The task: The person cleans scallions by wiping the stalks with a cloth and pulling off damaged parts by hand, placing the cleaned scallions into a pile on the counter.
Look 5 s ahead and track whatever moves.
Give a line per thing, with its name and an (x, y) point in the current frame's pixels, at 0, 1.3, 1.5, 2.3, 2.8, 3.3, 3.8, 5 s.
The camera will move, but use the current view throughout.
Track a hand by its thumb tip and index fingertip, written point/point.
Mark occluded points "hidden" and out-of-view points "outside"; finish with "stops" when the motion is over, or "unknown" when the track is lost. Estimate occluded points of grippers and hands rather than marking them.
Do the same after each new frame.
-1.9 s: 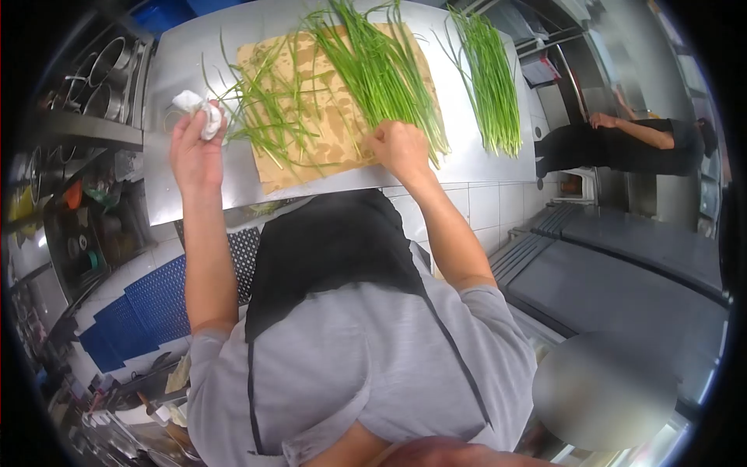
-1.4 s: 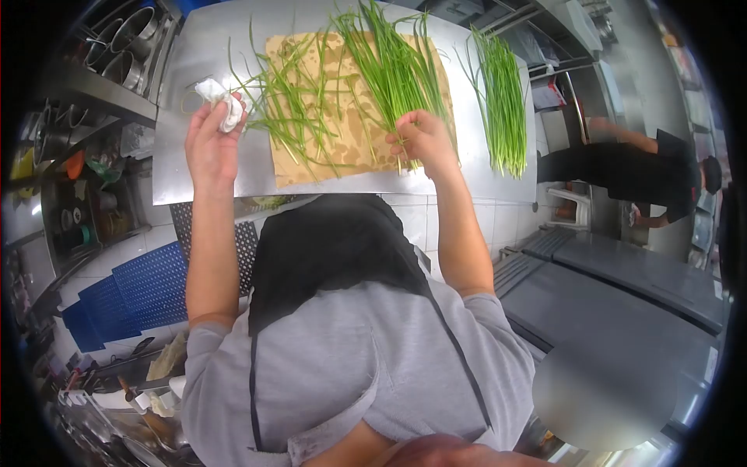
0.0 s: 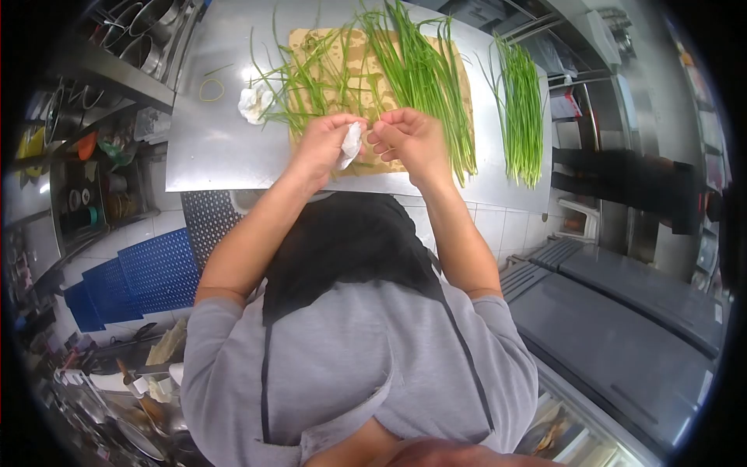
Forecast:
crumpled white wiping cloth: (350, 142) (334, 152) (324, 141) (317, 137) (314, 120) (324, 113) (327, 116) (220, 52)
green scallion stalk: (353, 91) (354, 99) (342, 95) (323, 95) (336, 93) (317, 92) (316, 97) (408, 96)
left hand: (360, 121)/(367, 124) (352, 130)/(352, 134) (338, 118)/(337, 123) (325, 108)/(328, 113) (305, 107)/(318, 103) (305, 106)/(314, 97) (332, 119)/(332, 112) (226, 49)/(227, 47)
right hand: (379, 124)/(380, 123) (364, 112)/(365, 124) (367, 107)/(366, 113) (341, 125)/(345, 124) (385, 104)/(384, 102) (344, 127)/(347, 123) (348, 139)/(351, 137) (499, 139)/(498, 140)

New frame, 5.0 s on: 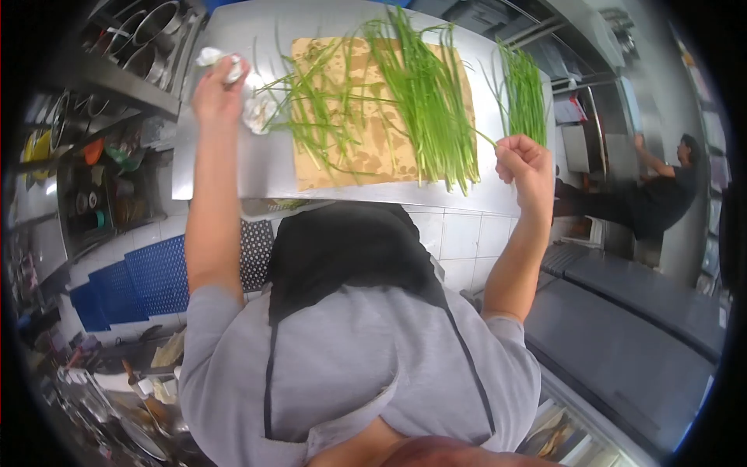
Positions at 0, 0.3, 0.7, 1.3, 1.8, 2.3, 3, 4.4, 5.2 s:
crumpled white wiping cloth: (223, 63) (225, 76) (237, 98) (263, 99) (286, 101) (309, 105) (306, 109) (275, 127) (295, 123)
green scallion stalk: (409, 106) (554, 84) (532, 126) hidden hidden hidden hidden hidden hidden
green scallion stalk: hidden hidden hidden hidden hidden hidden hidden (411, 95) (417, 115)
left hand: (228, 60)/(229, 57) (223, 73)/(229, 68) (230, 93)/(238, 85) (257, 94)/(264, 87) (291, 100)/(294, 89) (318, 108)/(315, 91) (316, 112)/(314, 98) (279, 123)/(282, 110) (299, 120)/(303, 107)
right hand: (500, 148)/(499, 150) (578, 128)/(575, 126) (538, 163)/(538, 163) (427, 146)/(433, 146) (444, 134)/(445, 130) (426, 130)/(431, 129) (447, 132)/(445, 133) (426, 135)/(428, 136) (432, 154)/(430, 147)

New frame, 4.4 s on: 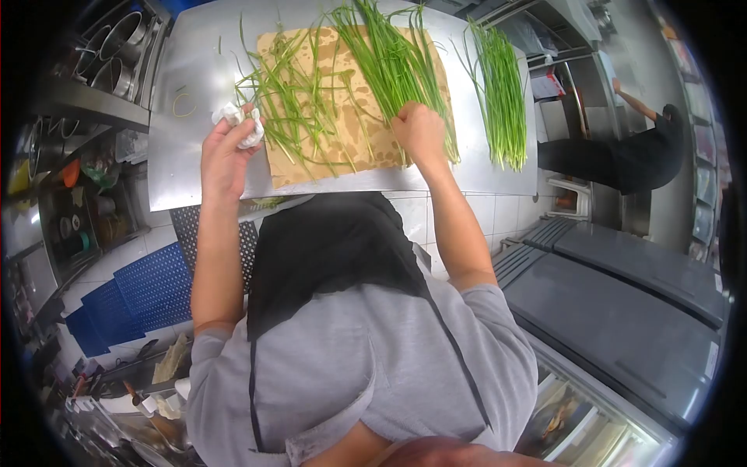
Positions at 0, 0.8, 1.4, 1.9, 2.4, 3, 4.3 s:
crumpled white wiping cloth: (244, 125) (264, 119) (325, 115) (288, 87) (281, 88) (304, 107) (299, 111)
green scallion stalk: (383, 79) (389, 99) (339, 75) (288, 78) (283, 82) (291, 88) (306, 70)
left hand: (247, 121)/(250, 107) (267, 116)/(271, 102) (322, 113)/(339, 103) (286, 85)/(301, 73) (278, 83)/(294, 76) (303, 108)/(317, 97) (291, 105)/(300, 94)
right hand: (401, 119)/(403, 120) (408, 137)/(406, 131) (366, 129)/(369, 124) (363, 132)/(367, 130) (357, 120)/(363, 123) (331, 125)/(335, 124) (330, 120)/(332, 118)

